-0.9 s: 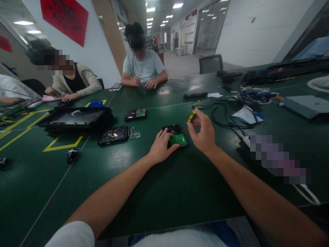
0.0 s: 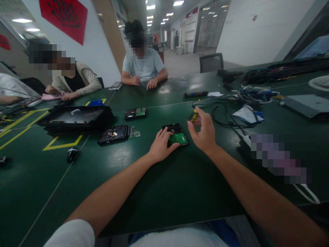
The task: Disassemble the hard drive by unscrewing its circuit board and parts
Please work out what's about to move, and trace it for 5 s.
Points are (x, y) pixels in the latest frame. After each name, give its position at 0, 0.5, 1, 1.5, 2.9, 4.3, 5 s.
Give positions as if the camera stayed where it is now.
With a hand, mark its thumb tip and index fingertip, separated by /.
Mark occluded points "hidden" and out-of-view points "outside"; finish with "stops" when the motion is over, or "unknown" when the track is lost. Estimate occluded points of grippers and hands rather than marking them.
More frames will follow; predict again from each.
yellow and black screwdriver: (194, 117) (192, 116) (192, 117) (192, 117) (142, 148) (171, 113) (206, 111)
right hand: (190, 123)/(195, 106) (190, 123)/(194, 107) (190, 123)/(195, 107) (189, 123)/(194, 108) (143, 147)/(143, 143) (166, 116)/(166, 113) (198, 107)/(199, 116)

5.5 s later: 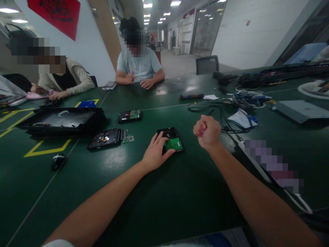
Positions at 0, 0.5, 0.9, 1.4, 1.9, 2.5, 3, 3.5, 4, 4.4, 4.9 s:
yellow and black screwdriver: (200, 126) (190, 117) (189, 116) (187, 119) (186, 119) (186, 120) (185, 120) (182, 122) (182, 121) (183, 119) (182, 122)
right hand: (199, 113)/(205, 129) (187, 96)/(192, 118) (184, 98)/(188, 118) (180, 104)/(186, 119) (179, 104)/(185, 120) (179, 103)/(185, 120) (181, 100)/(184, 119) (178, 106)/(178, 119) (177, 107)/(178, 115) (181, 100)/(176, 116) (177, 106)/(175, 116)

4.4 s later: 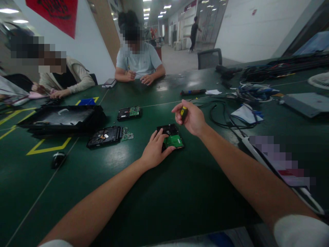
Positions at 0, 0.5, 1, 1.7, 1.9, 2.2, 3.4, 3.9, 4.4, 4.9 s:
right hand: (180, 93)/(176, 112) (176, 101)/(175, 112) (177, 100)/(176, 111) (174, 104)/(179, 111) (176, 101)/(180, 111) (183, 95)/(178, 113) (179, 98)/(177, 114) (176, 102)/(177, 112) (179, 97)/(176, 113) (175, 103)/(177, 112)

